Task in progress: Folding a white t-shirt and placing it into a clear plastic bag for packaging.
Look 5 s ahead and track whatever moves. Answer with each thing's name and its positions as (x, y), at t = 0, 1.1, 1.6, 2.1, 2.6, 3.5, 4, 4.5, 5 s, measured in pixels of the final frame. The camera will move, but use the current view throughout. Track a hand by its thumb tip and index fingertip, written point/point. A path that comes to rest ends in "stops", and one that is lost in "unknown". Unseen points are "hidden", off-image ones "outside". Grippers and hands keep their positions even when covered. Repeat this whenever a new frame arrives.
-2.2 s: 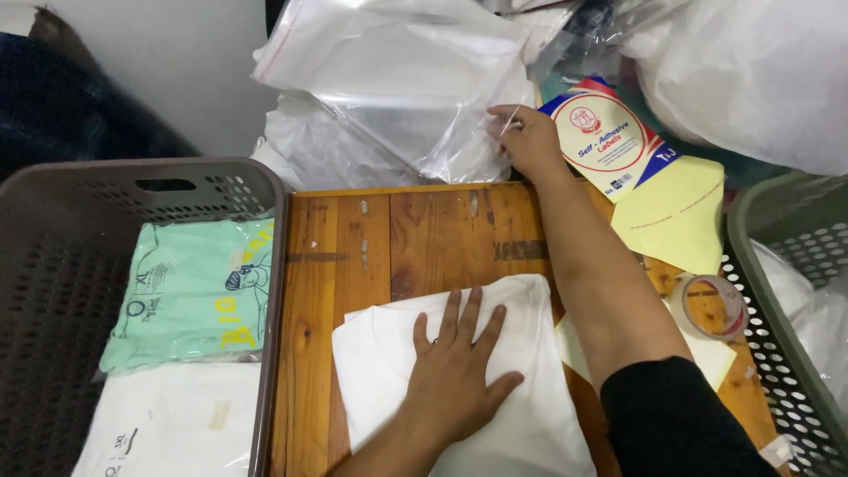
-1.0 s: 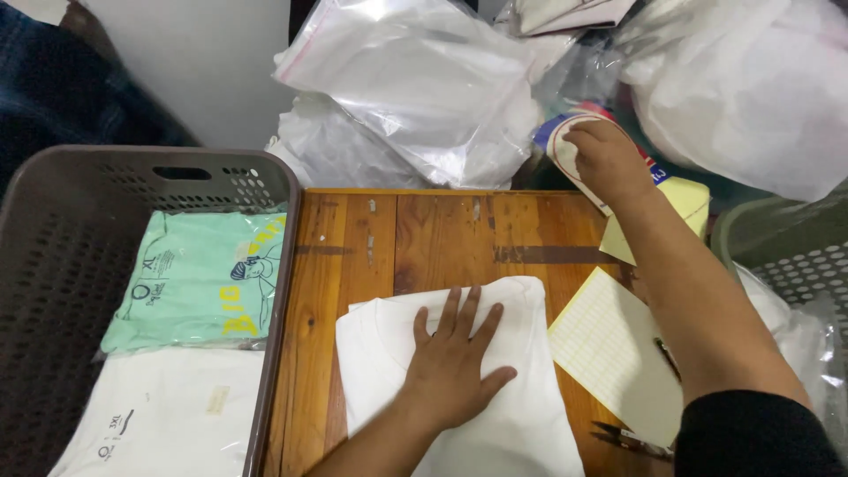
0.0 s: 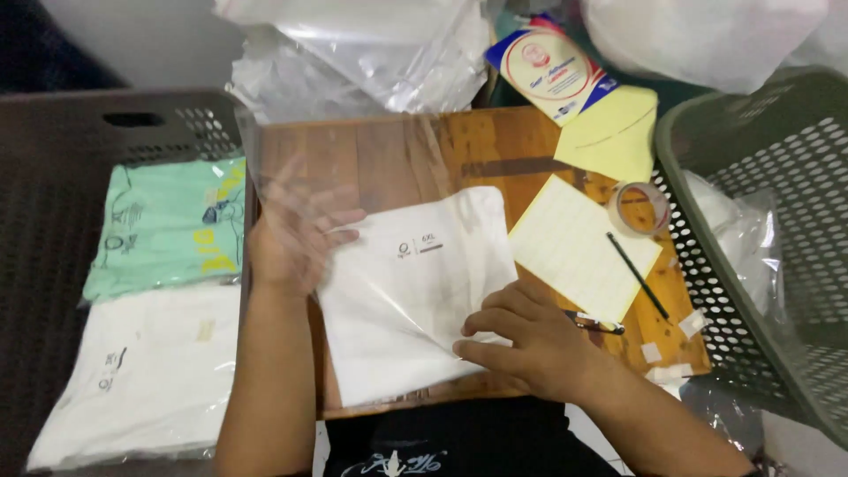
clear plastic bag: (378, 225) (368, 223) (408, 203) (428, 182) (403, 178) (403, 184) (378, 170) (366, 166) (385, 163)
left hand: (281, 180)/(300, 153) (376, 290)/(339, 267) (326, 254)/(302, 242) (350, 203)/(338, 213) (316, 244)/(272, 226) (360, 309)/(334, 267) (327, 261)/(280, 217) (317, 268)/(268, 226) (327, 259)/(272, 228)
right hand: (476, 359)/(458, 348) (442, 276)/(415, 290) (499, 242)/(512, 246) (526, 198)/(499, 161) (490, 190)/(493, 160) (509, 229)/(499, 205) (492, 247)/(514, 207) (460, 238)/(497, 207) (487, 215)/(502, 203)

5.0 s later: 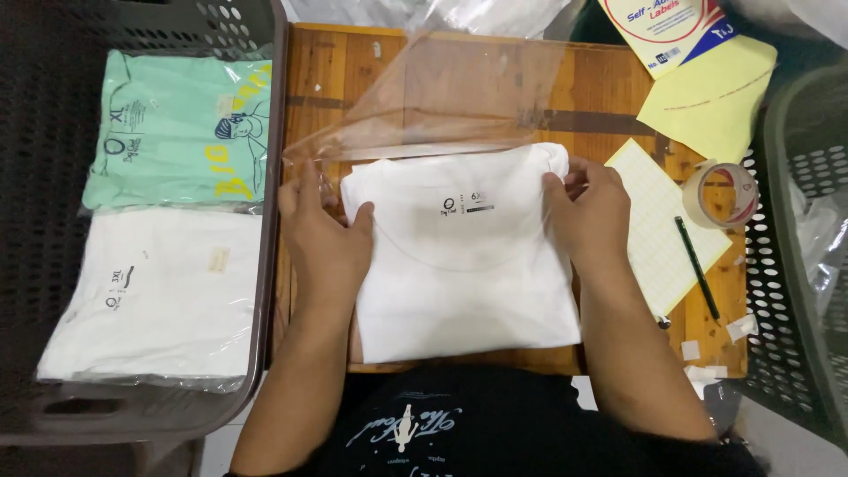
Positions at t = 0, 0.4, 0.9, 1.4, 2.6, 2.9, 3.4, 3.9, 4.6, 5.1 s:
clear plastic bag: (448, 99) (465, 90) (460, 86) (470, 93) (469, 105) (459, 102) (426, 105) (427, 104) (423, 99) (429, 92)
left hand: (364, 209)/(303, 163) (368, 201)/(314, 154) (373, 184)/(330, 121) (368, 181)/(356, 114) (369, 191)/(347, 119) (361, 173)/(330, 118) (370, 209)/(293, 140) (354, 214)/(293, 147) (368, 205)/(292, 146) (362, 199)/(289, 145)
right hand: (553, 180)/(572, 167) (550, 171)/(568, 165) (556, 172)/(565, 151) (566, 155)/(568, 159) (561, 169)/(568, 147) (545, 163)/(561, 163) (424, 194)/(412, 177) (345, 169)/(333, 163) (353, 188)/(355, 179) (349, 182)/(341, 162)

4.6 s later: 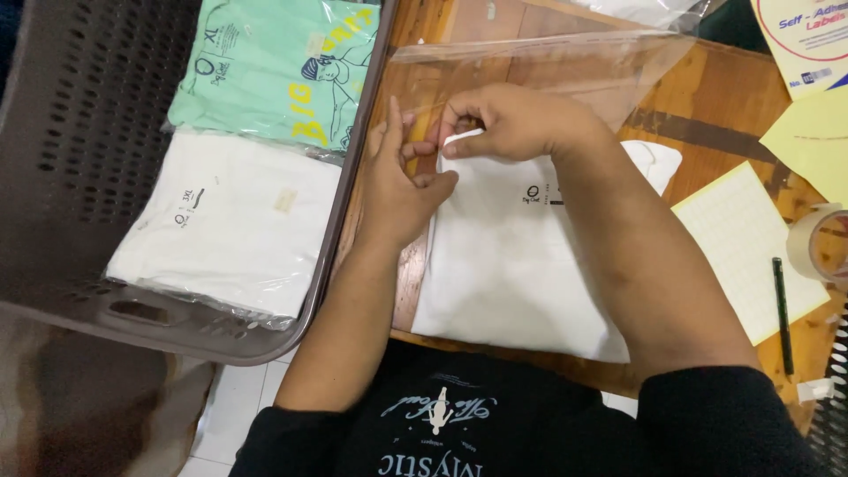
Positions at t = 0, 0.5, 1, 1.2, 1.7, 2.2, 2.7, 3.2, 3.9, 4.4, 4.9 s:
white 6XL t-shirt: (530, 249) (531, 247) (547, 243) (561, 246) (591, 254) (563, 245) (543, 245) (544, 246) (565, 243) (561, 244) (560, 237)
clear plastic bag: (543, 73) (548, 67) (530, 73) (563, 71) (589, 63) (497, 61) (487, 65) (478, 68) (602, 45) (698, 62) (708, 69)
left hand: (453, 175)/(392, 98) (445, 167)/(388, 97) (431, 150)/(366, 88) (485, 132)/(418, 57) (511, 89)/(452, 19) (412, 53)/outside (398, 84)/(344, 13) (400, 82)/(342, 16) (570, 126)/(556, 40) (677, 154)/(692, 66) (687, 136)/(668, 61)
right hand: (445, 154)/(447, 145) (437, 148)/(433, 125) (681, 146)/(680, 135) (702, 191)/(695, 168) (689, 181)/(686, 167) (698, 172)/(702, 163) (658, 166)/(668, 160) (670, 165)/(682, 162) (681, 220)/(703, 194) (674, 218)/(677, 199) (671, 192)/(667, 214)

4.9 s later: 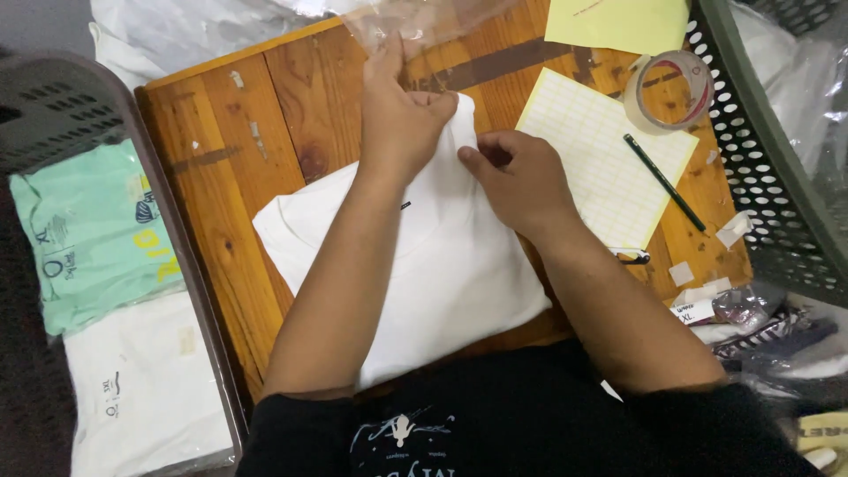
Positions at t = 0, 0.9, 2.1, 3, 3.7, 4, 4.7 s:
white 6XL t-shirt: (408, 242) (405, 250) (393, 263) (393, 260) (387, 272) stops
clear plastic bag: (424, 23) (456, 40) (336, 102) (308, 105) (295, 104) (313, 118) (340, 131)
left hand: (448, 92)/(393, 33) (448, 105)/(414, 39) (260, 203)/(199, 174) (262, 223)/(193, 181) (217, 230)/(195, 186) (253, 236)/(259, 226) (310, 265)/(319, 272)
right hand: (465, 150)/(476, 171) (455, 120)/(461, 134) (434, 149)/(433, 112) (455, 113)/(460, 102) (413, 172)/(420, 115) (424, 129)/(444, 27) (486, 165)/(485, 172)

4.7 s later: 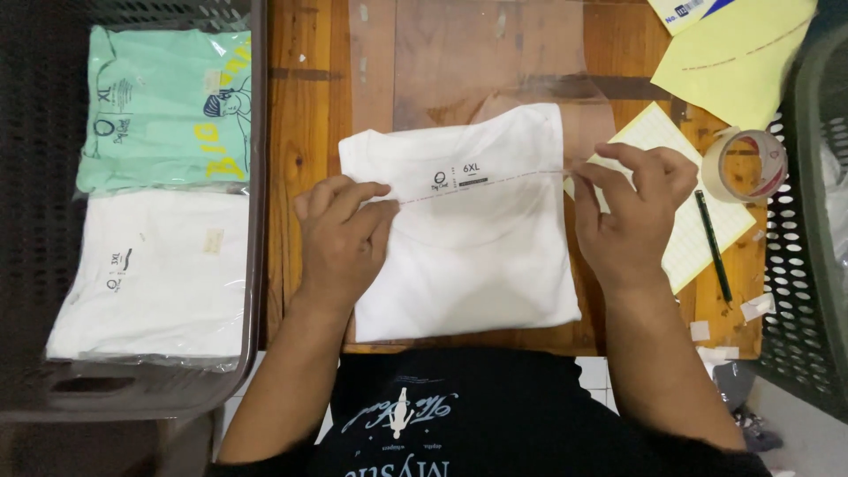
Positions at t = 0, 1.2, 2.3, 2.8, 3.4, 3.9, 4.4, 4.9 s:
white 6XL t-shirt: (461, 228) (461, 228) (455, 232) (458, 234) (458, 233) (442, 238) (442, 254) (460, 245)
clear plastic bag: (470, 86) (453, 76) (423, 70) (429, 64) (433, 65) (459, 61) stops
left hand: (389, 200)/(395, 210) (391, 178)/(375, 147) (361, 170)/(325, 125) (376, 165)/(333, 108) (369, 169)/(345, 89) (403, 161)/(418, 59) (427, 123)/(409, 57) (411, 106)/(384, 53)
right hand: (585, 165)/(582, 171) (560, 134)/(558, 141) (536, 165)/(568, 158) (523, 147)/(564, 148) (532, 140)/(598, 95) (415, 224)/(465, 182) (366, 247)/(432, 134) (454, 206)/(451, 185)

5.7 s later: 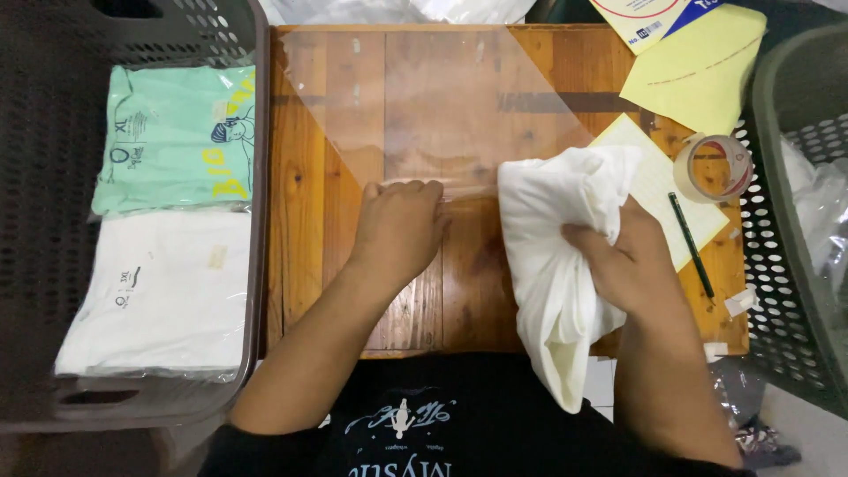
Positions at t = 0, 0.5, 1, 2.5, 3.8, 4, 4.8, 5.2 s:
white 6XL t-shirt: (563, 258) (572, 261) (573, 258) (474, 245) (454, 225) (459, 216) (448, 220) (449, 218)
clear plastic bag: (431, 109) (413, 114) (406, 121) (399, 99) (422, 102) (421, 100) (400, 101) (412, 96)
left hand: (446, 214)/(431, 210) (416, 205)/(413, 209) (390, 238)/(432, 213) (404, 187)/(399, 156) (422, 195)/(441, 175) (416, 195)/(436, 180) (413, 207)/(427, 186) (411, 208)/(428, 185)
right hand: (575, 230)/(573, 220) (583, 233)/(580, 211) (583, 232)/(584, 205) (466, 217)/(484, 211) (431, 172)/(439, 110) (442, 170)/(462, 108) (494, 139)/(497, 84) (482, 155)/(484, 110)

